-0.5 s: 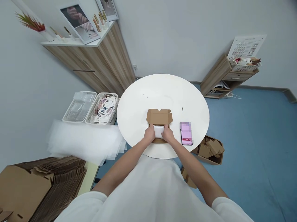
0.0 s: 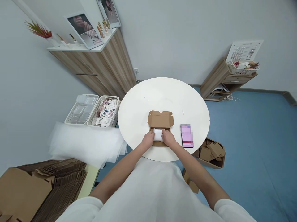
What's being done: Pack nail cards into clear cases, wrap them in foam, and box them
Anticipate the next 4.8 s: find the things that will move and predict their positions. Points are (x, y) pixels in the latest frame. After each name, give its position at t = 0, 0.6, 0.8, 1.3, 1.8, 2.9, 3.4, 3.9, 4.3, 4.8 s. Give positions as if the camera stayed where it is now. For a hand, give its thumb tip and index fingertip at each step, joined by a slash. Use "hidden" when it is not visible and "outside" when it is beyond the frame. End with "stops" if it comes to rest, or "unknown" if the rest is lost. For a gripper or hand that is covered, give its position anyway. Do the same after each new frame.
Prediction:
brown cardboard mailer box: (160, 126) (160, 126) (160, 129) (160, 131) (160, 129) (159, 133) (159, 132) (158, 134) (158, 136) (159, 136)
left hand: (152, 138)/(155, 139) (147, 148)/(149, 132) (152, 146)/(152, 131) (153, 145)/(153, 136) (154, 144)/(154, 138) (153, 142)/(149, 132) (152, 142)/(149, 129) (151, 142)/(150, 128) (148, 140)/(148, 127) (146, 141)/(151, 130)
right hand: (164, 136)/(163, 135) (173, 142)/(174, 133) (170, 148)/(171, 133) (166, 151)/(170, 136) (170, 138)/(171, 132) (173, 133)/(172, 133) (171, 134)/(170, 132) (167, 140)/(167, 130) (172, 143)/(171, 132) (164, 149)/(168, 135)

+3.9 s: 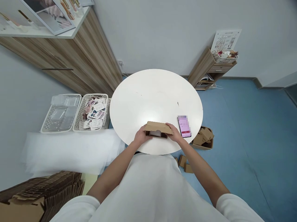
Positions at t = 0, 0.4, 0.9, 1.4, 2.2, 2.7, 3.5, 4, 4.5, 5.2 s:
left hand: (151, 137)/(148, 124) (148, 137)/(147, 123) (146, 137)/(150, 126) (148, 136)/(149, 126) (150, 125)/(148, 122) (150, 127)/(148, 122) (149, 127)/(148, 121) (147, 127)/(148, 121) (147, 126)/(148, 121) (147, 129)/(150, 121)
right hand: (167, 134)/(165, 124) (173, 135)/(170, 126) (166, 143)/(167, 129) (169, 134)/(168, 127) (168, 121)/(167, 124) (168, 121)/(165, 121) (168, 122)/(165, 120) (167, 124)/(165, 120) (168, 127)/(165, 121) (170, 128)/(166, 121)

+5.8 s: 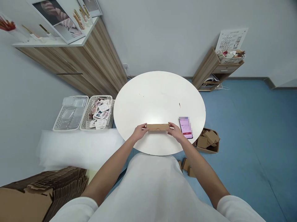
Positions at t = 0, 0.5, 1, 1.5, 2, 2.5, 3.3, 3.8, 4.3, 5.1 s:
brown cardboard mailer box: (158, 128) (156, 130) (154, 135) (160, 136) (159, 138) (166, 136) (215, 139) (215, 139) hidden hidden
left hand: (148, 129)/(147, 124) (149, 137)/(148, 131) (151, 141)/(147, 139) (149, 141)/(148, 135) (150, 141)/(149, 135) (175, 138)/(173, 128) (231, 148)/(226, 134) (162, 140)/(160, 136) (128, 149)/(128, 146) (105, 144)/(104, 142)
right hand: (168, 130)/(168, 122) (168, 135)/(169, 131) (166, 141)/(168, 135) (166, 145)/(169, 137) (166, 147)/(169, 139) (190, 148)/(193, 143) (240, 156)/(246, 154) (193, 136)/(189, 132) (64, 211)/(72, 196) (114, 133)/(112, 131)

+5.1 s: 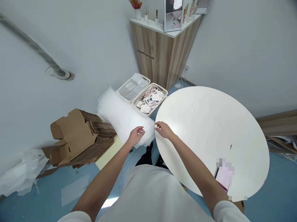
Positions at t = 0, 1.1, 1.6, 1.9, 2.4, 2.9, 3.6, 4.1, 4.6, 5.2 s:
nail card with pink-purple nails: hidden (150, 104) (148, 104) (152, 107) (178, 134) (203, 163) (206, 163) (198, 164) (201, 167) (188, 151)
left hand: (145, 131)/(144, 128) (151, 108)/(150, 105) (146, 108)/(144, 104) (149, 111)/(148, 107) (172, 135)/(171, 131) (196, 159)/(195, 151) (198, 161)/(196, 162) (193, 158)/(192, 158) (189, 170)/(196, 152) (179, 155)/(184, 144)
right hand: (157, 128)/(155, 124) (154, 106)/(154, 104) (153, 107)/(154, 103) (157, 110)/(158, 106) (183, 139)/(184, 133) (211, 163)/(207, 158) (214, 168)/(210, 167) (197, 174)/(205, 159) (199, 176)/(206, 162) (188, 160)/(192, 147)

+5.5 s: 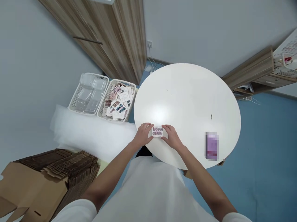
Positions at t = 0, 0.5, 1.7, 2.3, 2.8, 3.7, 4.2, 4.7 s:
nail card with pink-purple nails: (157, 131) (146, 114) stops
clear plastic case: (99, 83) (99, 83) (99, 83) (99, 83) (99, 83) (100, 85) (96, 89) (119, 108)
left hand: (152, 136)/(155, 125) (140, 117)/(143, 109) (141, 121)/(140, 110) (122, 133)/(120, 126) (91, 116)/(91, 112) (92, 90)/(92, 87) (86, 91)/(86, 90) (109, 109)/(111, 105)
right hand: (162, 137)/(162, 126) (148, 120)/(149, 110) (146, 124)/(151, 113) (139, 125)/(137, 121) (107, 112)/(107, 107) (103, 90)/(103, 79) (97, 91)/(98, 81) (123, 106)/(126, 103)

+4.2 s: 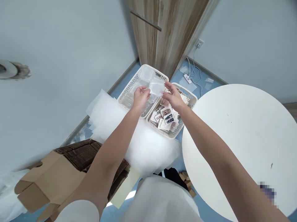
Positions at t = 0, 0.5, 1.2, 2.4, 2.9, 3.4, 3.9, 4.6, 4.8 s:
clear plastic case: (157, 89) (190, 129) outside outside outside outside outside outside outside
left hand: (150, 90)/(147, 88) (185, 131)/(181, 122) outside/(260, 207) outside/(269, 220) outside outside/(277, 221) outside outside outside
right hand: (163, 95)/(165, 82) (209, 136)/(205, 129) outside outside outside outside outside outside outside

